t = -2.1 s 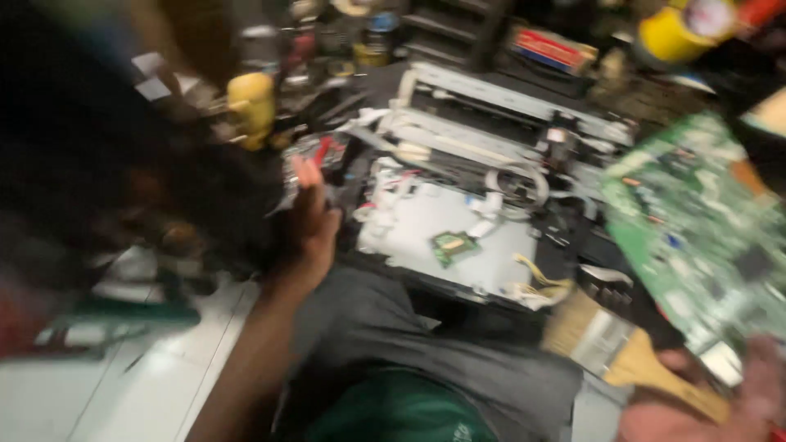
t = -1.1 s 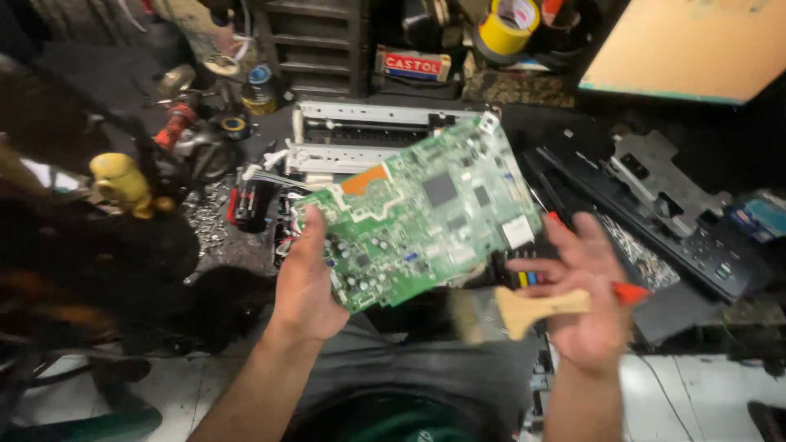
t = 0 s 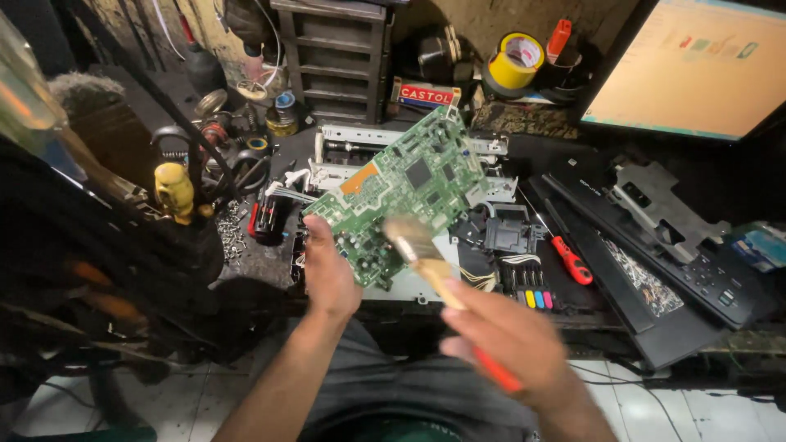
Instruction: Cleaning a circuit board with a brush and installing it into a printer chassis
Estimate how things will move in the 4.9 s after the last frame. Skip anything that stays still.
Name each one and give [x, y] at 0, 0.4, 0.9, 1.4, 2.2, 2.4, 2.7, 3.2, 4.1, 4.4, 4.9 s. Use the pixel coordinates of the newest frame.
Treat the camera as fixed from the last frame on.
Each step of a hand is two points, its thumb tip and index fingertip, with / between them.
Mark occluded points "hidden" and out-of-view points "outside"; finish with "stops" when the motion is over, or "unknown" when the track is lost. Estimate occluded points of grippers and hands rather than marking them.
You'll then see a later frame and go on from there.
green circuit board: [399, 196] [403, 198] [416, 215] [414, 205] [397, 185] [413, 180] [420, 177] [462, 230] [405, 225] [411, 218] [396, 197]
wooden paintbrush with red handle tip: [448, 292] [464, 294] [467, 249] [426, 278] [438, 347] [504, 288] [531, 323] [536, 279] [538, 222] [526, 208] [456, 279]
left hand: [304, 219]/[325, 214] [325, 221]/[345, 250] [333, 225]/[355, 219] [332, 228]/[349, 214] [327, 258]/[300, 248] [309, 249]/[328, 214] [291, 242]/[328, 202] [365, 243]/[415, 206] [369, 245]/[347, 233] [374, 236]/[371, 233] [340, 230]/[382, 225]
right hand: [452, 335]/[461, 310] [460, 323]/[469, 302] [452, 297]/[473, 272] [431, 328]/[439, 299] [459, 381]/[460, 345] [523, 343]/[528, 315] [569, 282]/[549, 263] [519, 230]/[515, 223] [591, 214]/[563, 224] [584, 220]/[564, 233] [500, 269]/[486, 282]

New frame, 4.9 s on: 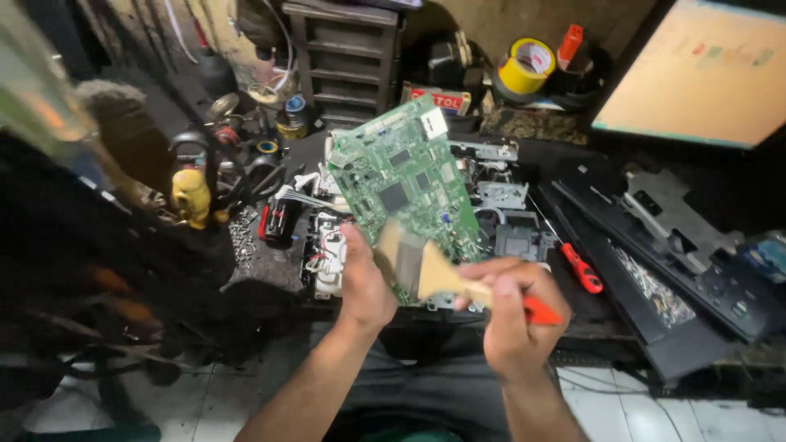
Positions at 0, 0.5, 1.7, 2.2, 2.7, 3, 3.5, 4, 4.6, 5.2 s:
green circuit board: [403, 200] [405, 211] [413, 224] [401, 214] [384, 185] [376, 171] [394, 182] [375, 169] [429, 174] [515, 258]
wooden paintbrush with red handle tip: [464, 284] [468, 291] [508, 205] [551, 241] [534, 258] [562, 291] [510, 291] [459, 304] [481, 298] [585, 380]
left hand: [347, 233]/[389, 228] [352, 232]/[384, 246] [391, 237]/[394, 216] [374, 233]/[363, 250] [350, 202]/[339, 202] [346, 188]/[321, 166] [365, 198]/[365, 194] [346, 190]/[324, 191] [380, 195]/[400, 207] [451, 233]/[472, 219]
right hand: [508, 274]/[494, 287] [502, 273]/[486, 289] [560, 217]/[552, 223] [603, 248]/[595, 255] [582, 280]/[579, 278] [615, 303]/[608, 308] [536, 316]/[518, 316] [479, 339]/[473, 337] [513, 336]/[513, 332] [555, 329]/[548, 314]

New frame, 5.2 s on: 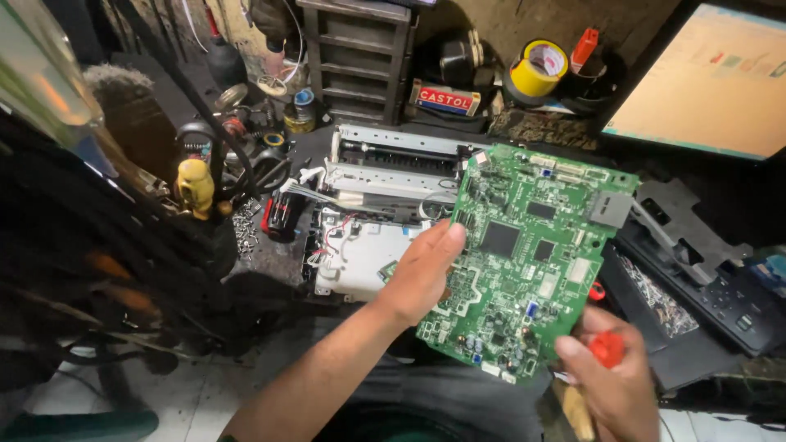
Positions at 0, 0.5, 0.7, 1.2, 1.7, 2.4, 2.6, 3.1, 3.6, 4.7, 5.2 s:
green circuit board: [522, 260] [513, 230] [449, 220] [422, 235] [423, 211] [408, 201] [410, 206] [423, 221] [440, 234] [392, 201] [413, 208]
wooden paintbrush with red handle tip: [587, 387] [547, 335] [488, 332] [561, 345] [535, 304] [527, 296] [567, 249] [572, 251] [527, 246] [532, 257] [548, 253]
left hand: [459, 232]/[480, 219] [508, 282]/[414, 190] [501, 298]/[470, 233] [426, 263]/[445, 251] [387, 218]/[441, 201] [367, 214]/[420, 196] [346, 220]/[414, 188] [358, 239]/[437, 220] [429, 278]/[438, 266] [392, 266]/[386, 221] [378, 239]/[375, 171]
right hand: [559, 334]/[552, 318] [517, 291]/[521, 308] [465, 299]/[480, 300] [516, 332]/[520, 305] [561, 287]/[527, 278] [529, 294]/[530, 283] [570, 238]/[568, 239] [585, 258]/[572, 239] [549, 238]/[542, 225] [510, 257]/[510, 226] [512, 276]/[511, 264]

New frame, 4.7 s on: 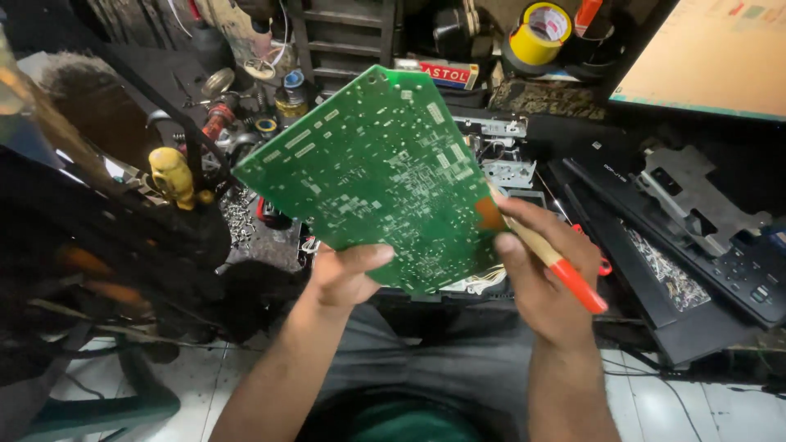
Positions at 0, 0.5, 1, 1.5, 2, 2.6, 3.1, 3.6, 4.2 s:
green circuit board: [381, 184] [401, 190] [401, 207] [428, 207] [418, 187] [407, 178] [423, 186] [402, 186] [403, 195]
wooden paintbrush with red handle tip: [528, 236] [543, 231] [503, 249] [453, 270] [451, 281] [409, 300] [449, 322] [526, 275] [471, 321]
left hand: [386, 251]/[378, 205] [369, 224]/[362, 154] [336, 219]/[370, 209] [345, 208]/[385, 198] [331, 200]/[367, 213] [332, 198]/[361, 225] [380, 266]/[331, 200] [295, 205]/[348, 174] [300, 221]/[356, 182]
right hand: [504, 236]/[505, 204] [506, 256]/[504, 245] [475, 288]/[475, 262] [451, 295]/[435, 274] [444, 306]/[424, 294] [408, 318]/[390, 306] [453, 340]/[433, 315] [524, 308]/[514, 279] [474, 333]/[458, 310]

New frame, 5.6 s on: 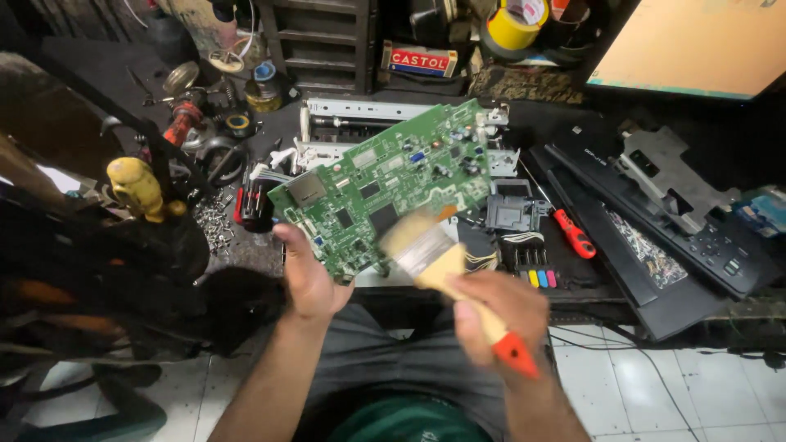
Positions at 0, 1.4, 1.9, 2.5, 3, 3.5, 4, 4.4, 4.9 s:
green circuit board: [383, 190] [401, 209] [409, 199] [411, 205] [411, 195] [417, 195] [405, 190] [389, 186] [377, 183]
wooden paintbrush with red handle tip: [461, 289] [520, 230] [441, 284] [448, 272] [399, 283] [449, 288] [450, 296] [485, 271] [507, 265]
left hand: [275, 222]/[321, 172] [314, 269]/[326, 256] [339, 260]/[336, 249] [313, 243]/[347, 236] [309, 233]/[355, 205] [315, 231]/[348, 212] [349, 231]/[357, 210] [327, 230]/[326, 242] [308, 226]/[324, 211]
right hand: [468, 297]/[470, 279] [518, 245]/[506, 223] [462, 301]/[453, 272] [446, 296]/[441, 273] [407, 300]/[389, 286] [448, 311]/[431, 283] [451, 313]/[432, 290] [485, 287]/[477, 260] [497, 284]/[494, 261]

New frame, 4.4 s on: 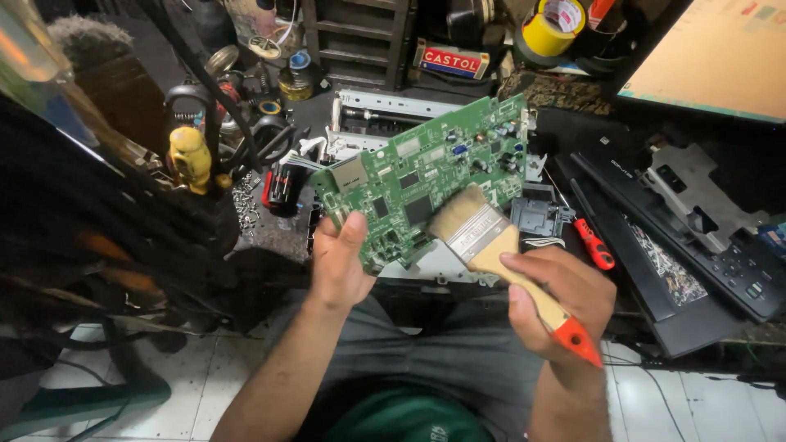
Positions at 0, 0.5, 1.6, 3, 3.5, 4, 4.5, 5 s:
green circuit board: [421, 182] [410, 177] [409, 182] [432, 209] [437, 211] [426, 198] [446, 209] [461, 221]
wooden paintbrush with red handle tip: [516, 270] [534, 267] [505, 272] [636, 247] [541, 256] [556, 260] [624, 305] [540, 251]
left hand: [358, 220]/[355, 232] [341, 214]/[357, 201] [342, 214]/[352, 214] [373, 249]/[386, 231] [382, 242]/[399, 219] [366, 246]/[366, 205] [391, 281]/[386, 228] [406, 310]/[408, 260]
right hand: [515, 285]/[507, 259] [523, 284]/[521, 262] [521, 260]/[504, 257] [645, 253]/[622, 234] [564, 259]/[548, 235] [558, 276]/[544, 251] [635, 288]/[590, 258] [483, 216]/[506, 193]

